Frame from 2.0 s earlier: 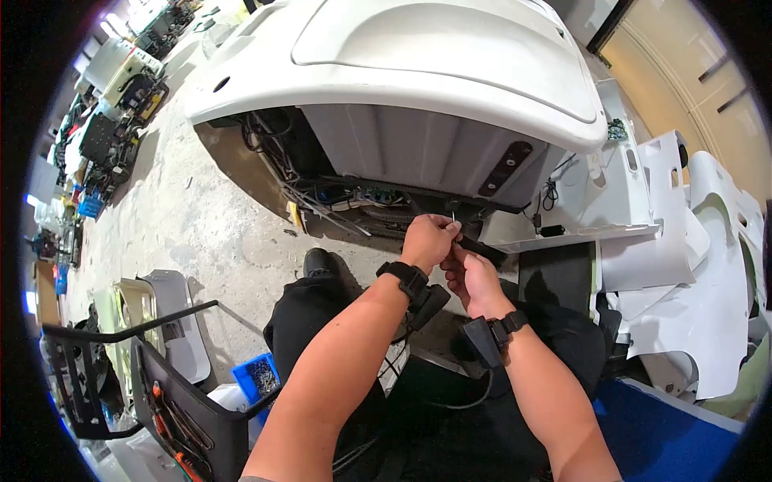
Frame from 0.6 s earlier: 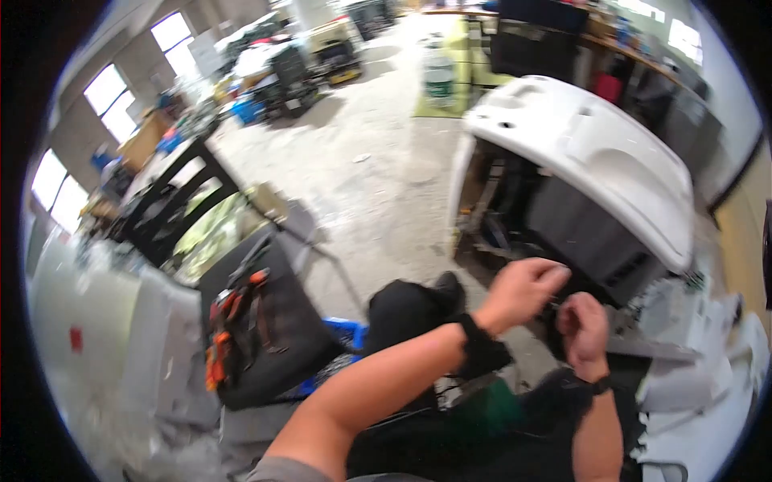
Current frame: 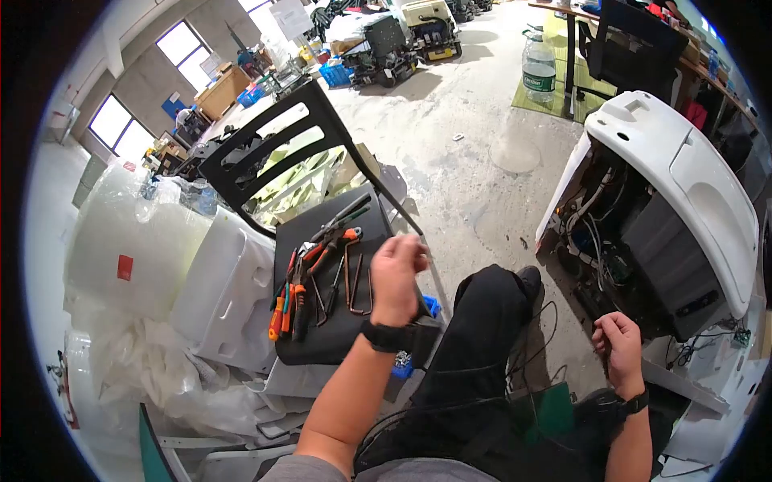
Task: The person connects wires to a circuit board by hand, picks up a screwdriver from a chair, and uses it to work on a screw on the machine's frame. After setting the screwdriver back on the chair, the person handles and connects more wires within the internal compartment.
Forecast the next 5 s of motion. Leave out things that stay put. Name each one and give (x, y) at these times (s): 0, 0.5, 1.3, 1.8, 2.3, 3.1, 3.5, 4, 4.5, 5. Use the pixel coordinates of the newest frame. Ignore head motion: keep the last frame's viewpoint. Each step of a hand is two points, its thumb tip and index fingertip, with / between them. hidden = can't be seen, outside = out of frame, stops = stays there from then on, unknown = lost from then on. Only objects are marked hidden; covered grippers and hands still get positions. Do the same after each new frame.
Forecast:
black-handled screwdriver: (334, 287) (334, 287) (336, 281) (329, 277) (622, 256) (649, 324) stops
left hand: (412, 237)/(418, 240) (314, 227)/(315, 233) (336, 291)/(327, 281) (333, 271)/(336, 265) (624, 247)/(618, 244) (651, 326)/(641, 333) (651, 321)/(646, 325) stops
right hand: (605, 318)/(599, 327) (603, 320)/(596, 328) (612, 323)/(606, 330) (616, 325)/(608, 330) (620, 328)/(610, 333) (639, 341)/(630, 340) stops

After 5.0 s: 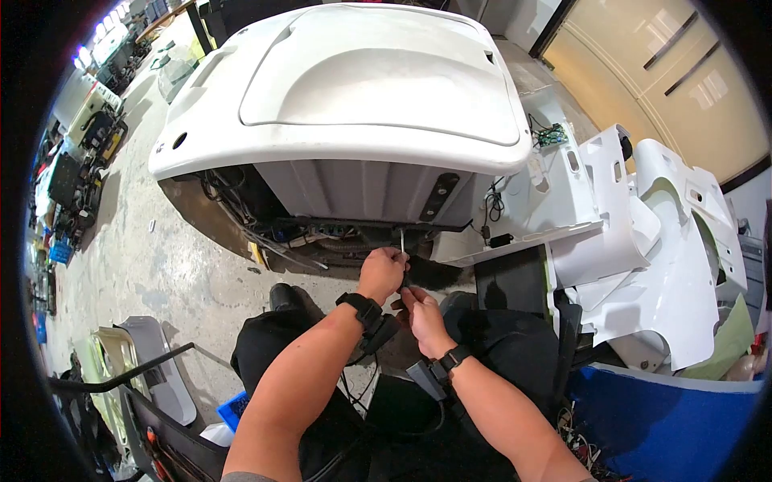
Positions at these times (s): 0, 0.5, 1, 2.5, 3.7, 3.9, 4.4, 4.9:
left hand: (404, 255)/(403, 259) (405, 254)/(406, 259) (406, 251)/(410, 256) (415, 271)/(405, 265) (418, 275)/(406, 263) (419, 280)/(408, 268) (418, 281)/(407, 264) (415, 274)/(401, 257)
right hand: (405, 289)/(397, 293) (400, 293)/(407, 290) (411, 280)/(403, 286) (414, 286)/(411, 288) (420, 290)/(412, 294) (423, 291)/(416, 295) (421, 291)/(412, 295) (418, 286)/(410, 292)

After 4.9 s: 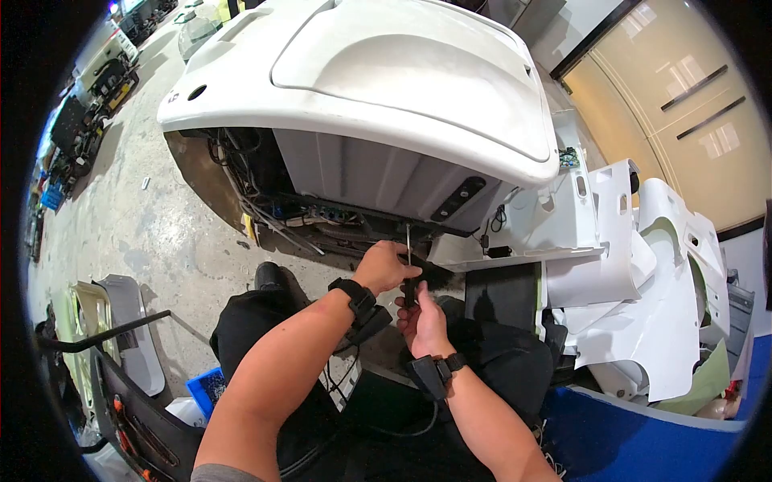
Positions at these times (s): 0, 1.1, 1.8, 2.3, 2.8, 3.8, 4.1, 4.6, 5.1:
left hand: (416, 273)/(404, 254) (412, 274)/(404, 255) (421, 269)/(412, 261) (420, 268)/(411, 261) (411, 256)/(406, 242) (404, 239)/(403, 233) (406, 233)/(408, 233) stops

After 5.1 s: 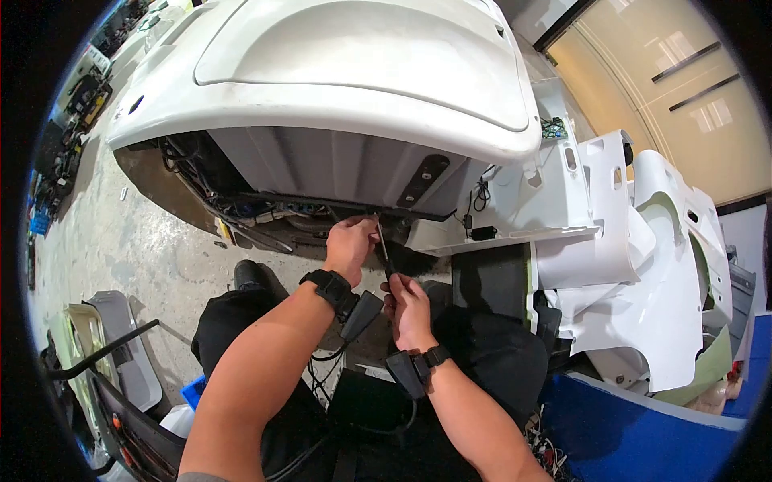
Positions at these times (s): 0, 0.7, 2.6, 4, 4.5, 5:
black-handled screwdriver: (387, 258) (386, 259) (338, 285) (319, 318) (344, 320) (360, 308)
right hand: (395, 276)/(390, 277) (394, 277)/(390, 277) (363, 299)/(359, 297) (336, 325)/(334, 332) (361, 330)/(357, 335) (371, 329)/(367, 330)

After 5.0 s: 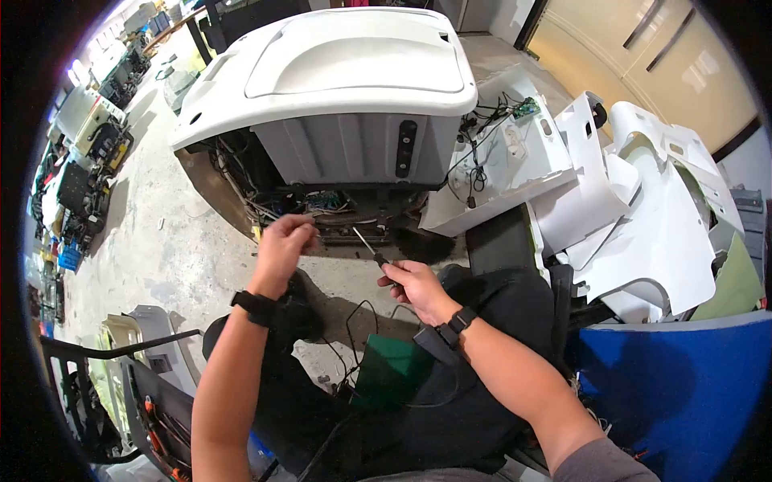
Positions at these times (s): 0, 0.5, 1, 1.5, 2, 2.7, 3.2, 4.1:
black-handled screwdriver: (375, 253) (361, 249) (369, 262) (376, 257) (375, 259) (366, 267) (372, 266) (377, 270)
left hand: (308, 227)/(314, 223) (353, 231)/(360, 237) (369, 243)/(365, 249) (378, 237)/(378, 244) (373, 234)/(373, 228) (362, 244)/(357, 244) (366, 243)/(361, 245) (373, 244)/(368, 241)
right hand: (385, 268)/(383, 274) (372, 266)/(368, 274) (365, 286)/(369, 291) (372, 281)/(375, 284) (375, 283)/(375, 283) (368, 289)/(371, 291) (373, 290)/(377, 292) (376, 290)/(379, 295)

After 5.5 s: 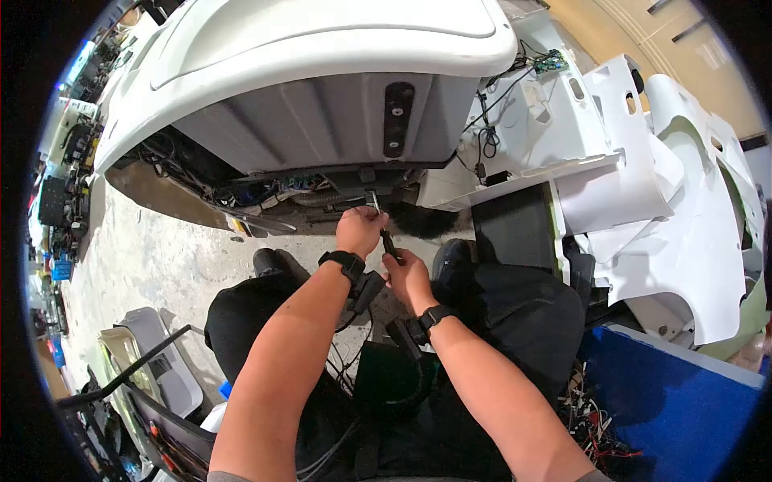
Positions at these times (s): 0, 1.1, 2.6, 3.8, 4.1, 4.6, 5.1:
black-handled screwdriver: (382, 229) (379, 231) (429, 209) (426, 220) (397, 233) (145, 308) (140, 478)
left hand: (385, 217)/(378, 220) (381, 215)/(371, 217) (424, 198)/(422, 203) (425, 211)/(422, 218) (393, 227)/(387, 224) (149, 438)/(144, 372) (129, 478)/(125, 463)
right hand: (385, 256)/(386, 257) (380, 253)/(377, 254) (446, 220)/(446, 238) (438, 242)/(434, 240) (409, 263)/(405, 259) (290, 370)/(273, 319) (238, 362)/(241, 365)

